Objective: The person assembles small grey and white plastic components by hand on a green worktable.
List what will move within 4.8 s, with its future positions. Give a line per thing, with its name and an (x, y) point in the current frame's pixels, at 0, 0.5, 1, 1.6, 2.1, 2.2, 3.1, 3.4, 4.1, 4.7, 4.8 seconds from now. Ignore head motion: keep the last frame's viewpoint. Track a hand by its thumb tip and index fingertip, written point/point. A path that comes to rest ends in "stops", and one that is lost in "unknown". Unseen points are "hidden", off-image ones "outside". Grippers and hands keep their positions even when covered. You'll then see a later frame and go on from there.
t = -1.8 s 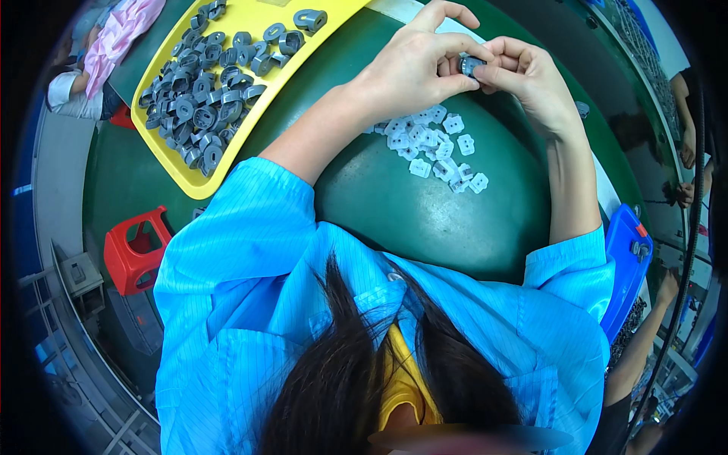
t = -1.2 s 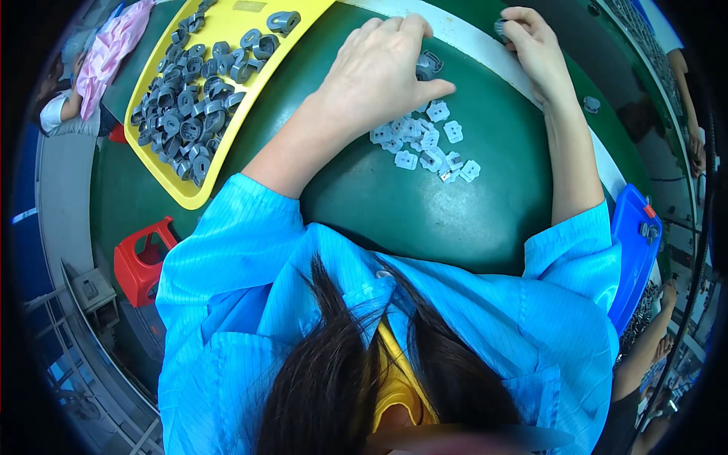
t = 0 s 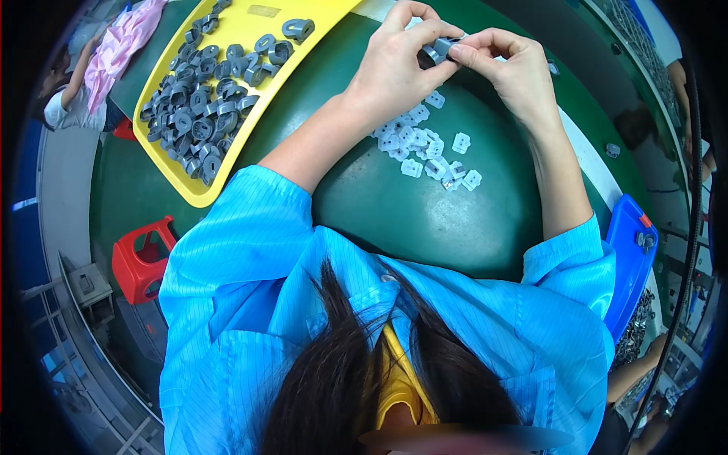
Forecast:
grey plastic housing: (439, 50) (464, 54) (454, 56) (527, 43) (636, 166) stops
grey plastic housing: hidden hidden hidden (408, 30) (418, 30) (423, 32) (454, 49) (455, 55) (530, 43) (608, 121) (625, 147)
grey plastic housing: hidden hidden hidden hidden hidden hidden (438, 45) (438, 52) (405, 29) (447, 47) (446, 45)
white plastic insert: hidden hidden hidden (436, 81) (447, 76) (449, 64) hidden hidden hidden hidden hidden
left hand: (453, 61)/(458, 31) (451, 66)/(465, 40) (459, 71)/(467, 43) (429, 45)/(425, 21) (425, 46)/(432, 20) (428, 48)/(437, 21) (452, 64)/(465, 30) (457, 72)/(469, 44) (425, 48)/(424, 21) (455, 65)/(445, 39) (459, 67)/(442, 40)
right hand: (451, 53)/(461, 54) (466, 52)/(461, 49) (464, 59)/(455, 45) (525, 43)/(525, 32) (452, 83)/(439, 67) (459, 71)/(456, 60) (460, 49)/(457, 48) (460, 61)/(457, 51) (511, 41)/(513, 29) (460, 49)/(462, 47) (455, 44)/(459, 44)

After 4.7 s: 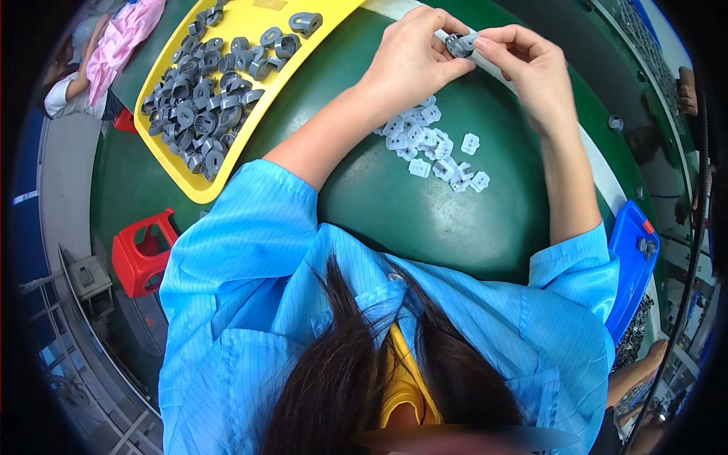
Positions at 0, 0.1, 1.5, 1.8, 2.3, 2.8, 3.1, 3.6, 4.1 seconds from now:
grey plastic housing: (618, 129) (635, 156) stops
grey plastic housing: (457, 45) (457, 44) (470, 60) (487, 61) (551, 98) (613, 150) (643, 186) stops
grey plastic housing: hidden hidden hidden hidden hidden hidden (412, 18) (435, 47) (462, 50)
white plastic insert: hidden hidden hidden hidden (412, 67) (412, 67) (429, 69) (457, 74) (465, 48)
left hand: (464, 64)/(455, 37) (468, 66)/(451, 38) (466, 74)/(465, 53) (487, 80)/(484, 48) outside outside (410, 26)/(403, 13) (428, 62)/(434, 38) (457, 70)/(459, 38)
right hand: (470, 48)/(472, 46) (465, 43)/(468, 43) (476, 65)/(474, 52) (494, 55)/(487, 41) (540, 37)/(545, 27) (508, 32)/(503, 25) (432, 79)/(414, 63) (458, 81)/(459, 66) (475, 43)/(474, 43)

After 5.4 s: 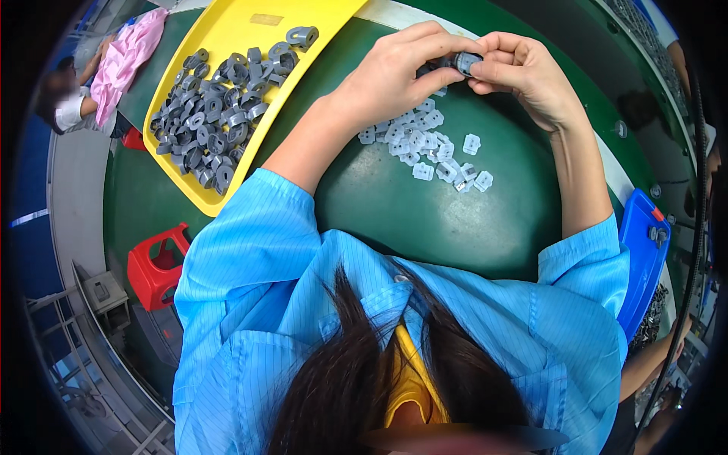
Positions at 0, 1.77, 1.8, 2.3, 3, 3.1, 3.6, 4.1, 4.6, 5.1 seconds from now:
grey plastic housing: (468, 64) (557, 74) stops
grey plastic housing: hidden (435, 51) (434, 52) (450, 44) (456, 62) (456, 66) (488, 46) (580, 93) stops
grey plastic housing: hidden hidden hidden hidden hidden hidden hidden (433, 47) (449, 44) (446, 41)
white plastic insert: (471, 144) (471, 144) (471, 144) (471, 144) (471, 144) (471, 144) (471, 144) (471, 144) (473, 48) (461, 39)
left hand: (456, 75)/(476, 48) (451, 60)/(440, 31) (452, 63)/(440, 35) (452, 61)/(441, 31) (461, 73)/(455, 50) (460, 75)/(455, 51) (453, 56)/(474, 23) (437, 63)/(444, 34) (443, 59)/(446, 32) (446, 58)/(443, 26)
right hand: (471, 66)/(468, 58) (453, 41)/(456, 44) (453, 42)/(461, 45) (454, 42)/(452, 53) (466, 62)/(459, 55) (465, 66)/(458, 55) (484, 46)/(486, 36) (487, 116)/(492, 101) (481, 63)/(482, 61) (459, 38)/(460, 34)

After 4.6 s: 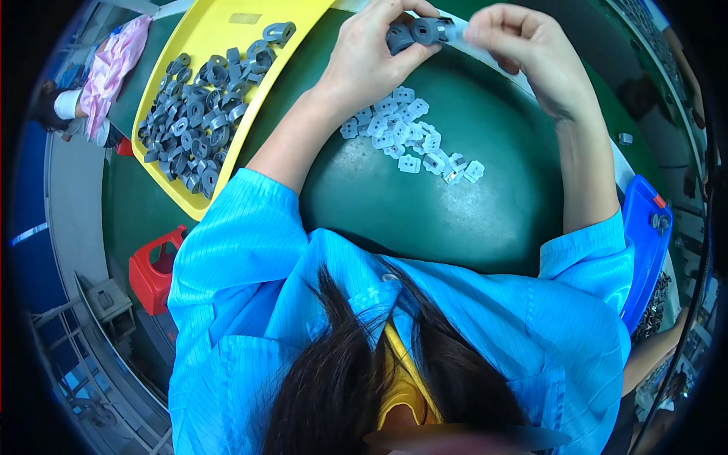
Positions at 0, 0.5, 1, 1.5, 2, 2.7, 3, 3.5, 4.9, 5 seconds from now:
grey plastic housing: (428, 31) (435, 27) (444, 37) (474, 16) (532, 26) (582, 75) (604, 104) stops
grey plastic housing: hidden hidden hidden hidden hidden (431, 27) (435, 34) (447, 52) (534, 44) (534, 44)
white plastic insert: (454, 33) (441, 24) hidden hidden hidden hidden hidden hidden hidden hidden
left hand: (424, 47)/(425, 18) (428, 45)/(422, 12) (430, 55)/(433, 22) (410, 19)/(416, 10) (399, 14)/(407, 4) (440, 43)/(424, 18) (448, 46)/(434, 21) (455, 70)/(450, 36) (427, 44)/(415, 18) (423, 43)/(413, 19)
right hand: (464, 48)/(465, 46) (439, 23)/(440, 19) (450, 42)/(442, 31) (476, 20)/(473, 10) (516, 20)/(519, 12) (447, 33)/(448, 31) (444, 38)/(444, 39) (454, 52)/(451, 47) (442, 118)/(440, 89) (447, 113)/(440, 85)

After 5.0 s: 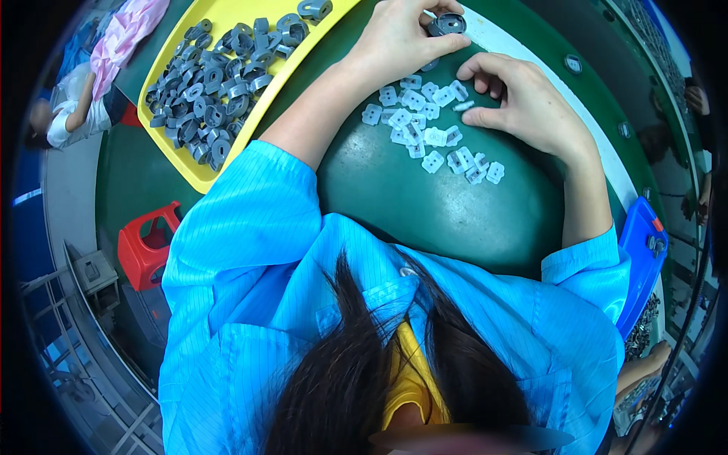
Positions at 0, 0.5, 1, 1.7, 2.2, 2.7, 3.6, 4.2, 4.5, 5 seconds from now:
grey plastic housing: (449, 24) (463, 25) (461, 25) (467, 23) (480, 36) (491, 53) (501, 41) (579, 57) stops
grey plastic housing: hidden hidden hidden hidden hidden (466, 46) (471, 37) (449, 27) (461, 30) (472, 41)
white plastic insert: (458, 90) (468, 79) (457, 85) (471, 29) hidden hidden hidden hidden hidden hidden
white plastic insert: hidden hidden hidden hidden hidden hidden hidden (449, 111) (474, 61) hidden
left hand: (460, 42)/(452, 17) (463, 42)/(458, 16) (461, 41)/(457, 11) (475, 42)/(463, 12) (488, 54)/(480, 25) (482, 70)/(493, 43) (476, 49)/(479, 24) (453, 47)/outside (473, 48)/(471, 18) (474, 48)/(479, 27)
right hand: (474, 114)/(471, 86) (473, 87)/(469, 76) (469, 96)/(465, 83) (482, 40)/(488, 37) (486, 37)/(482, 26) (488, 60)/(485, 49) (497, 40)/(498, 31) (453, 115)/(468, 105) (485, 59)/(486, 64) (483, 33)/(480, 30)

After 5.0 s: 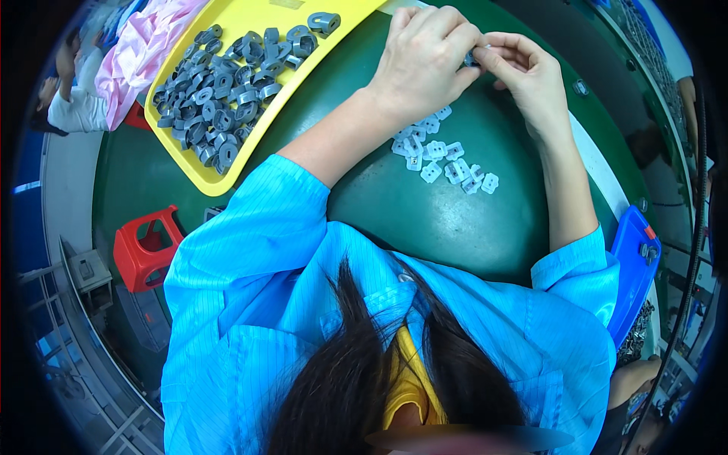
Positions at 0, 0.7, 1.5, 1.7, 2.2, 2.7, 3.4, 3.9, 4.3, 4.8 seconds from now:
grey plastic housing: (470, 58) (495, 59) (555, 56) stops
grey plastic housing: hidden hidden (443, 38) (450, 41) (476, 60) (476, 66) (495, 53) (489, 53) (497, 51) (551, 65)
white plastic insert: hidden hidden (471, 99) (469, 105) (483, 42) hidden hidden hidden hidden hidden
left hand: (471, 65)/(476, 45) (494, 81)/(502, 51) (455, 52)/(443, 30) (455, 60)/(451, 30) (473, 90)/(472, 64) (468, 92)/(477, 66) (471, 70)/(471, 39) (465, 64)/(475, 30) (468, 61)/(478, 29) (458, 67)/(460, 40)
right hand: (480, 50)/(478, 47) (498, 57)/(493, 40) (487, 86)/(493, 78) (477, 106)/(485, 100) (490, 49)/(495, 46) (486, 69)/(494, 64) (497, 53)/(492, 46) (483, 55)/(475, 43) (493, 55)/(493, 39) (490, 94)/(474, 81)

